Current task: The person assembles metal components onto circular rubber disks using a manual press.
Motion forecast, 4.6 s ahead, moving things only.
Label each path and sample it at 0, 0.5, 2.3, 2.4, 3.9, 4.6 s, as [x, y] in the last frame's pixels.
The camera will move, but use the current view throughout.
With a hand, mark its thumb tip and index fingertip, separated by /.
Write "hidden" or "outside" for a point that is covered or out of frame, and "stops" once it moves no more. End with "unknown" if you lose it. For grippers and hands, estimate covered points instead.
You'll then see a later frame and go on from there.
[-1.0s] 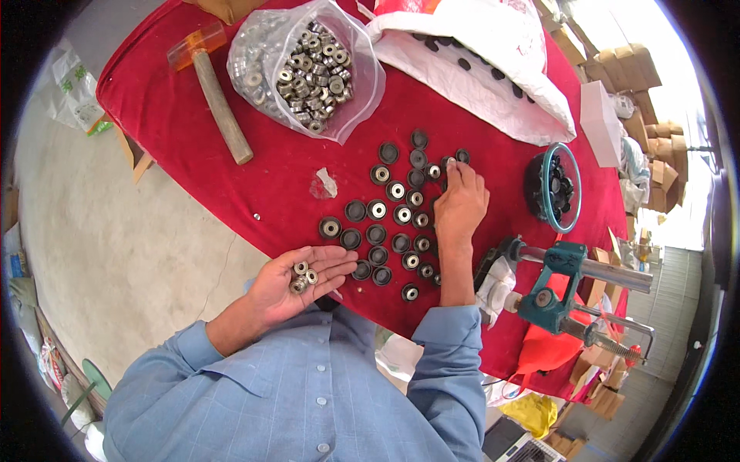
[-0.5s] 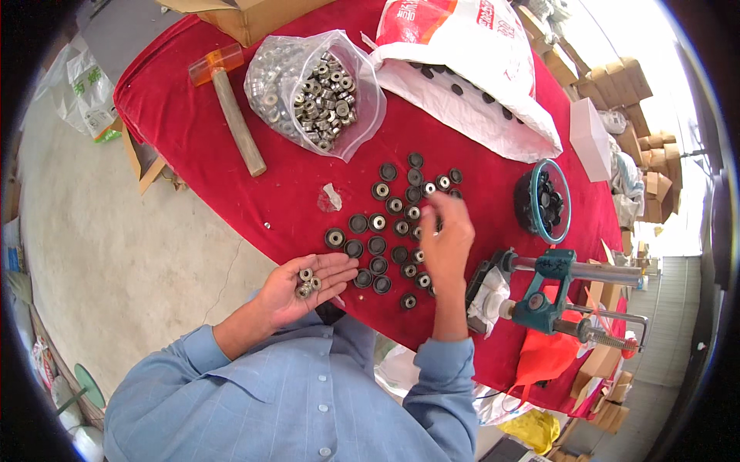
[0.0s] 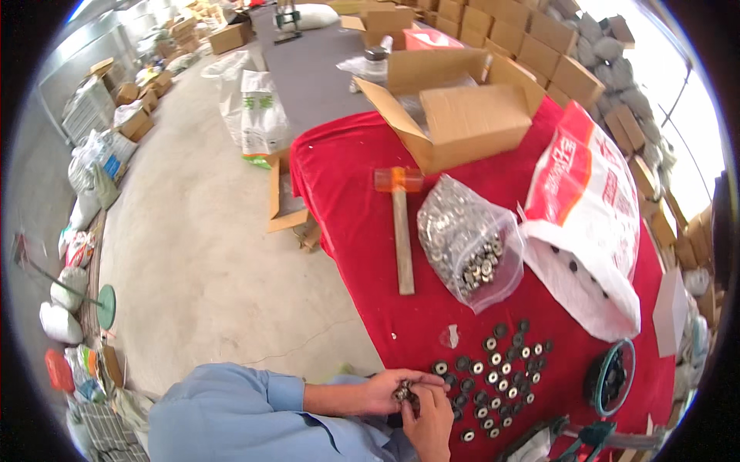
silver metal bearing: [538, 349] [538, 349] [538, 349] [538, 349] [538, 349] [520, 356]
silver metal bearing: hidden [535, 351] [551, 403] stops
cluster of black rubber disks: [494, 381] [494, 381] [494, 381] [494, 381] [488, 368] [477, 377]
left hand: [418, 371]/[442, 380] [410, 359]/[413, 380] [481, 226]/[489, 219] [485, 231]/[494, 225] [506, 340]/[528, 308] [500, 356]/[524, 340]
right hand: [403, 402]/[410, 389] [525, 361]/[537, 354] [474, 446]/[493, 438] [471, 443]/[494, 436] [543, 351]/[557, 334] [525, 361]/[533, 342]

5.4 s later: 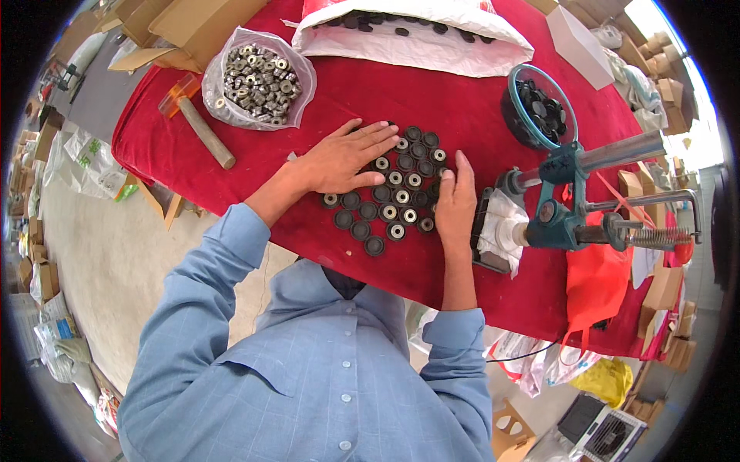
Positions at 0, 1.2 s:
right hand: [453, 171]/[460, 152] [450, 208]/[458, 187]

